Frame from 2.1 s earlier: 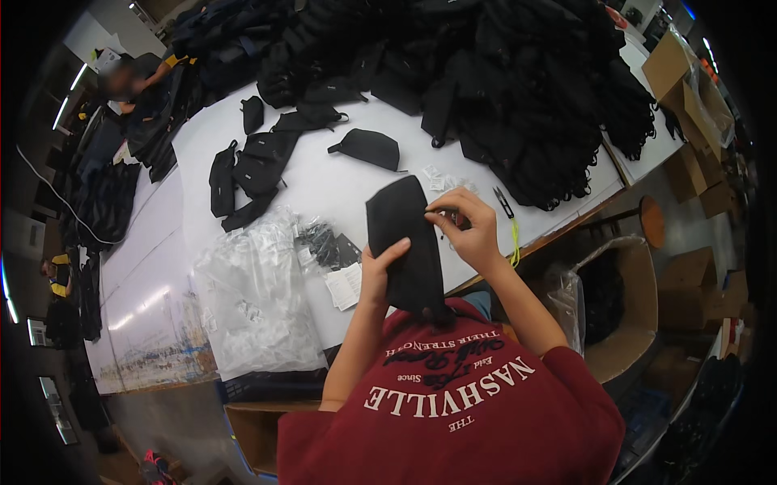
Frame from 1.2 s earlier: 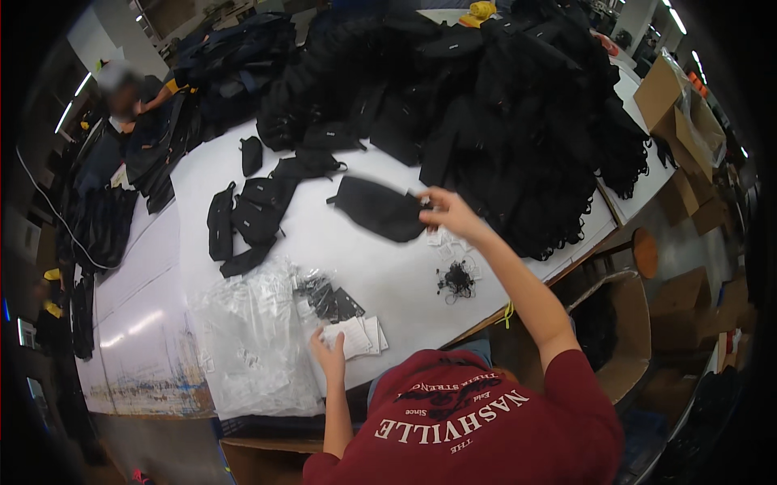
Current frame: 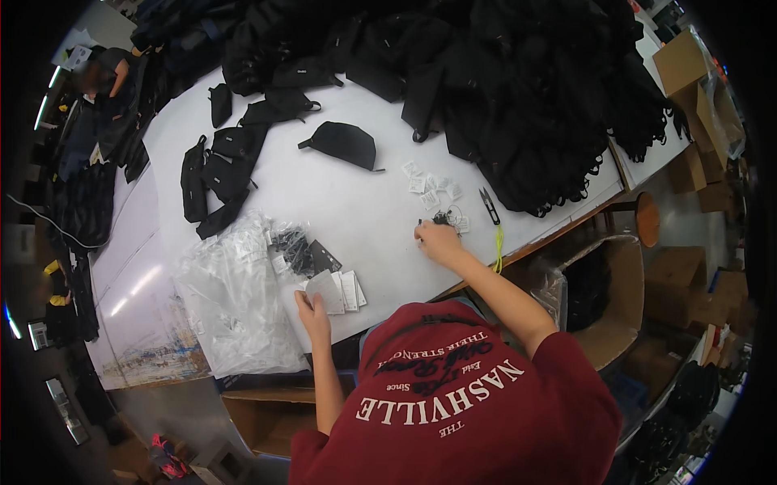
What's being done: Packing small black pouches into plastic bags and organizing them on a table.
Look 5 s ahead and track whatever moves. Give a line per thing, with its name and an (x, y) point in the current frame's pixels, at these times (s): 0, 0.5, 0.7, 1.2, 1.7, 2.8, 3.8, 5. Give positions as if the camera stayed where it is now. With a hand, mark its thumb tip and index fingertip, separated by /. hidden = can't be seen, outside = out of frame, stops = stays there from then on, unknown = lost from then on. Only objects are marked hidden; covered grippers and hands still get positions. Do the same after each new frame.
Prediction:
black zip pouch: (345, 144) (345, 144) (345, 144) (345, 144) (345, 144) (345, 144) (365, 167) (365, 217)
black and white hang tag: (322, 293) (332, 293) (335, 286) (351, 262) (355, 233) (362, 236) (378, 199) (383, 234)
thin black tag string: hidden (402, 227) (395, 213) (381, 211) (367, 215) (358, 223) (374, 200) (376, 235)
left hand: (316, 294)/(310, 298) (324, 289)/(314, 286) (344, 278)/(326, 276) (360, 261)/(353, 258) (362, 230)/(357, 225) (354, 222)/(355, 225) (357, 201)/(364, 200) (369, 236)/(369, 233)
right hand: (424, 238)/(421, 235) (401, 219)/(402, 217) (411, 193)/(413, 192) (383, 215)/(387, 206) (372, 214)/(375, 214) (363, 218)/(368, 216) (383, 204)/(387, 204) (389, 223)/(392, 220)

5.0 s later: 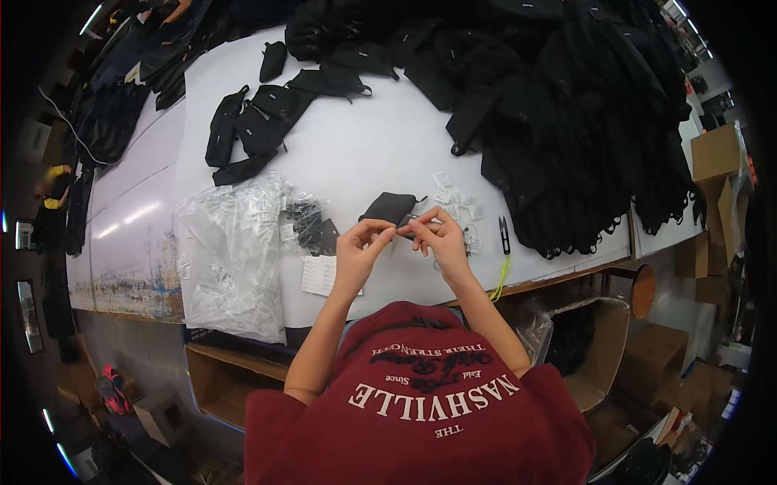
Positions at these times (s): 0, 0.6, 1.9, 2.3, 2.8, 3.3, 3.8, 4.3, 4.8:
black zip pouch: (391, 210) (385, 218) (399, 227) (401, 216) (410, 220) (391, 271) (389, 274) (394, 266) (405, 289)
black and white hang tag: (407, 232) (402, 241) (449, 233) (456, 228) hidden hidden hidden (532, 207) (515, 242)
thin black tag string: (398, 230) (400, 231) (441, 232) (444, 221) (451, 197) (458, 204) (465, 212) (473, 221) (483, 253)
left hand: (392, 230)/(392, 226) (392, 239)/(392, 235) (388, 235)/(387, 227) (391, 224)/(388, 215) (398, 239)/(395, 227) (371, 289)/(385, 281) (354, 278)/(387, 256) (377, 270)/(380, 266) (392, 292)/(400, 286)
right hand: (414, 222)/(417, 221) (408, 227)/(406, 230) (462, 222)/(458, 226) (472, 228)/(467, 232) (446, 245)/(464, 214) (413, 259)/(394, 251) (399, 262)/(383, 257) (556, 232)/(529, 224) (522, 228)/(516, 233)

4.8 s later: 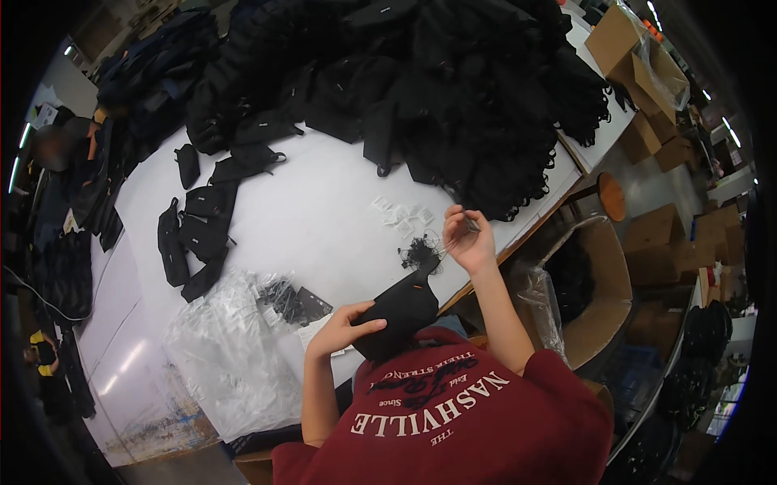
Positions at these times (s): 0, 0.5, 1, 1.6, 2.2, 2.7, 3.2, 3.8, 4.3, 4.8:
black zip pouch: (396, 315) (398, 327) (399, 335) (405, 330) (407, 329) (405, 329) (401, 325) (405, 315) (422, 285) (387, 267)
black and white hang tag: (469, 224) (464, 209) (457, 220) (461, 213) (464, 213) (468, 211) (454, 210) hidden hidden hidden
small white silica gel packet: hidden hidden hidden hidden hidden hidden hidden (392, 219) (381, 225) (397, 274)
left hand: (385, 323)/(390, 315) (387, 335)/(391, 327) (389, 343)/(392, 335) (399, 340)/(397, 335) (401, 338)/(401, 331) (398, 337)/(401, 328) (393, 331)/(393, 320) (403, 318)/(398, 305) (381, 234)/(384, 225) (363, 271)/(345, 250)
right hand: (469, 209)/(465, 215) (473, 204)/(459, 212) (465, 213)/(458, 226) (468, 209)/(461, 221) (472, 205)/(463, 218) (478, 203)/(467, 215) (460, 200)/(456, 218) (419, 313)/(425, 305) (449, 306)/(454, 296) (422, 288)/(422, 278)

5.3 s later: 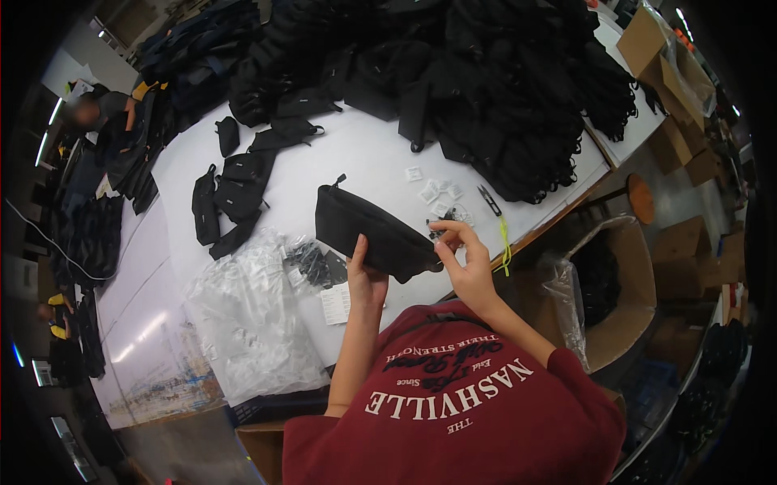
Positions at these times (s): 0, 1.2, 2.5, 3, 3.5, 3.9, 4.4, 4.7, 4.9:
black zip pouch: (374, 233) (404, 256) (384, 256) (384, 107) hidden hidden hidden hidden hidden
thin black tag string: hidden hidden hidden hidden hidden hidden hidden (438, 195) (419, 174)
left hand: (360, 238)/(363, 225) (403, 251)/(405, 240) (362, 254)/(343, 234) (328, 272)/(330, 267) (344, 313)/(313, 305) (339, 310)/(317, 303) (337, 308)/(317, 302) (333, 309)/(318, 307) (341, 305)/(332, 306)
right hand: (438, 246)/(434, 231) (429, 208)/(433, 200) (423, 264)/(420, 256) (418, 124)/(419, 113) (451, 187)/(451, 184) (430, 227)/(435, 224) (431, 221)/(435, 219) (450, 185)/(454, 185) (460, 175)/(461, 174)

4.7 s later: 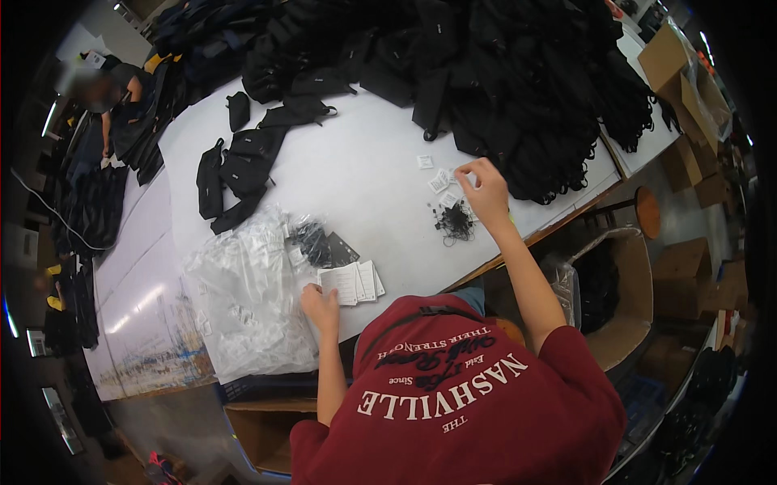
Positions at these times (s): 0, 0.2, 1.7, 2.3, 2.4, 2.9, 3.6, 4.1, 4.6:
black zip pouch: (253, 145) (253, 145) (253, 145) (253, 145) (252, 147) (323, 172) (383, 229) (385, 243) (387, 250)
black and white hang tag: (339, 285) (345, 284) (368, 287) (356, 216) (359, 213) (364, 217) (383, 251) (401, 281) (404, 287)
thin black tag string: (450, 184) (434, 160) (378, 266) (382, 231) (383, 232) (380, 230) (398, 255) (404, 258) (408, 261)
left hand: (332, 290)/(317, 287) (341, 287)/(332, 287) (371, 267)/(376, 267) (279, 163)/(270, 166) (276, 163)/(265, 169) (336, 198)/(333, 194) (386, 255)/(384, 253) (394, 258)/(395, 255) (405, 266)/(403, 265)
right hand: (464, 176)/(467, 175) (475, 166)/(476, 165) (384, 267)/(387, 262) (373, 230)/(378, 233) (375, 231)/(379, 233) (378, 228)/(382, 229) (407, 260)/(408, 254) (414, 249)/(418, 252) (412, 256)/(413, 258)

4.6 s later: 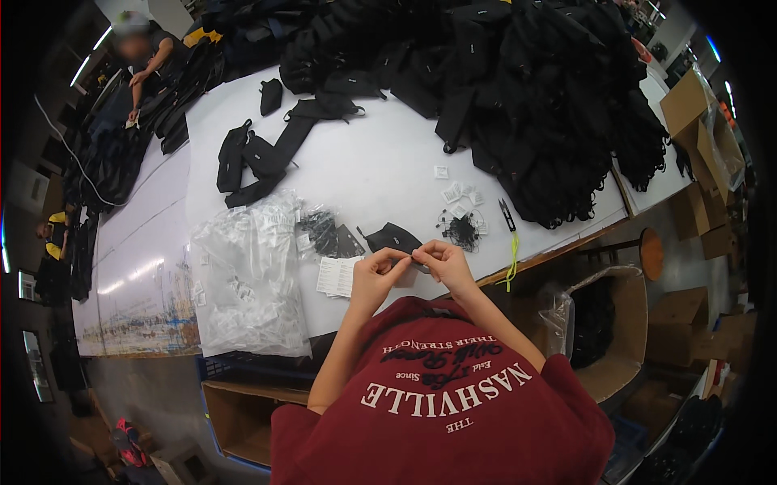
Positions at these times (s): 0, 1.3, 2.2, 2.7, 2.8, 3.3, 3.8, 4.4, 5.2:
black zip pouch: (393, 241) (407, 259) (391, 265) (392, 265) (392, 268) (390, 278) (398, 289) (379, 289) (406, 292)
black and white hang tag: (406, 276) hidden hidden hidden hidden hidden hidden (464, 255) (456, 235)
thin black tag string: (412, 257) hidden hidden hidden hidden hidden hidden (427, 256) (438, 248)
left hand: (408, 261)/(406, 260) (397, 280)/(403, 269) (392, 294)/(398, 284) (394, 295)/(398, 282) (393, 297)/(399, 285) (400, 307)/(402, 293) (383, 301)/(378, 289) (371, 300)/(363, 293) (393, 312)/(389, 299)
right hand: (416, 254)/(416, 256) (419, 255)/(425, 249) (415, 277)/(418, 268) (413, 276)/(417, 269) (413, 278)/(417, 271) (406, 267)/(406, 261) (440, 314)/(428, 281) (464, 265)/(457, 248) (460, 221)/(442, 229)

